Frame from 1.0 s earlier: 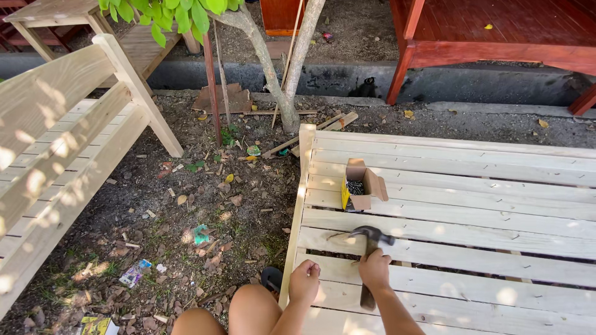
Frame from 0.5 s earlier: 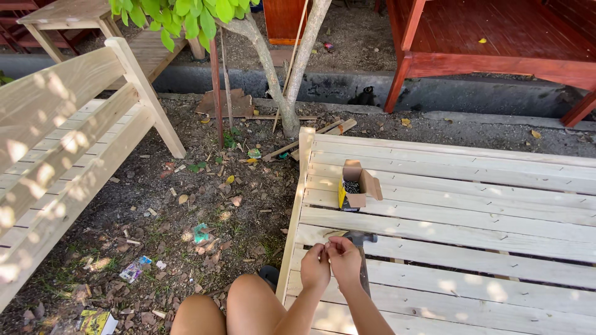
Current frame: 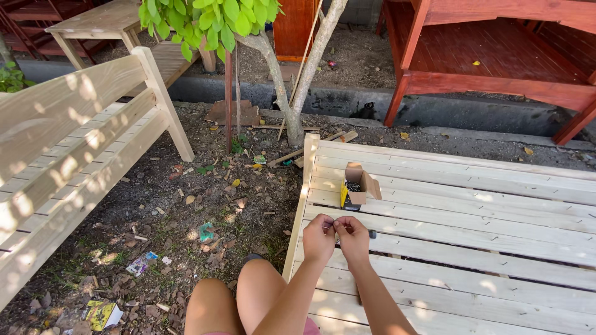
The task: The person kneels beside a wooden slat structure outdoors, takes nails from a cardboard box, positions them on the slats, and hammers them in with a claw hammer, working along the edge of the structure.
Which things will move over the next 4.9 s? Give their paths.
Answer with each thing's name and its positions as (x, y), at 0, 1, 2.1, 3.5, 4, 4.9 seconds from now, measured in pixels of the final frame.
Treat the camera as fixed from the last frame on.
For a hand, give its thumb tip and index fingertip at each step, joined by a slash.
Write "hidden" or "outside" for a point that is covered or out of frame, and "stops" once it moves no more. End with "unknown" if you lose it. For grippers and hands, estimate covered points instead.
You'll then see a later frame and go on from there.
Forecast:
claw hammer: (369, 236) (345, 242) (344, 244) (324, 233) (322, 231) (332, 249)
small metal nail: (333, 223) (301, 236) hidden hidden hidden hidden
left hand: (333, 225)/(332, 222) (306, 239)/(302, 237) (302, 240)/(302, 240) (305, 239)/(307, 242) (305, 239)/(307, 244) (316, 244)/(307, 224)
right hand: (335, 220)/(334, 220) (338, 265)/(354, 255) (334, 270)/(349, 262) (322, 247)/(324, 256) (321, 245)/(326, 252) (332, 262)/(334, 268)

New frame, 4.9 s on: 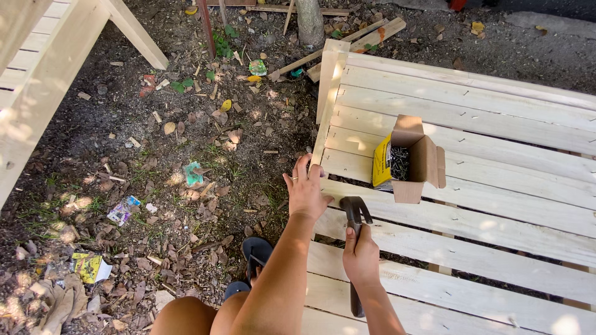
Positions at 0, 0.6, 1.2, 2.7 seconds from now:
claw hammer: (355, 231) (357, 225) (350, 224) (346, 211)
left hand: (331, 200)/(321, 173) (325, 206)/(321, 165) (325, 204)/(316, 162) (326, 203)/(310, 163)
right hand: (351, 228)/(353, 233) (353, 224)/(354, 233) (346, 222)/(347, 230) (347, 208)/(340, 217)

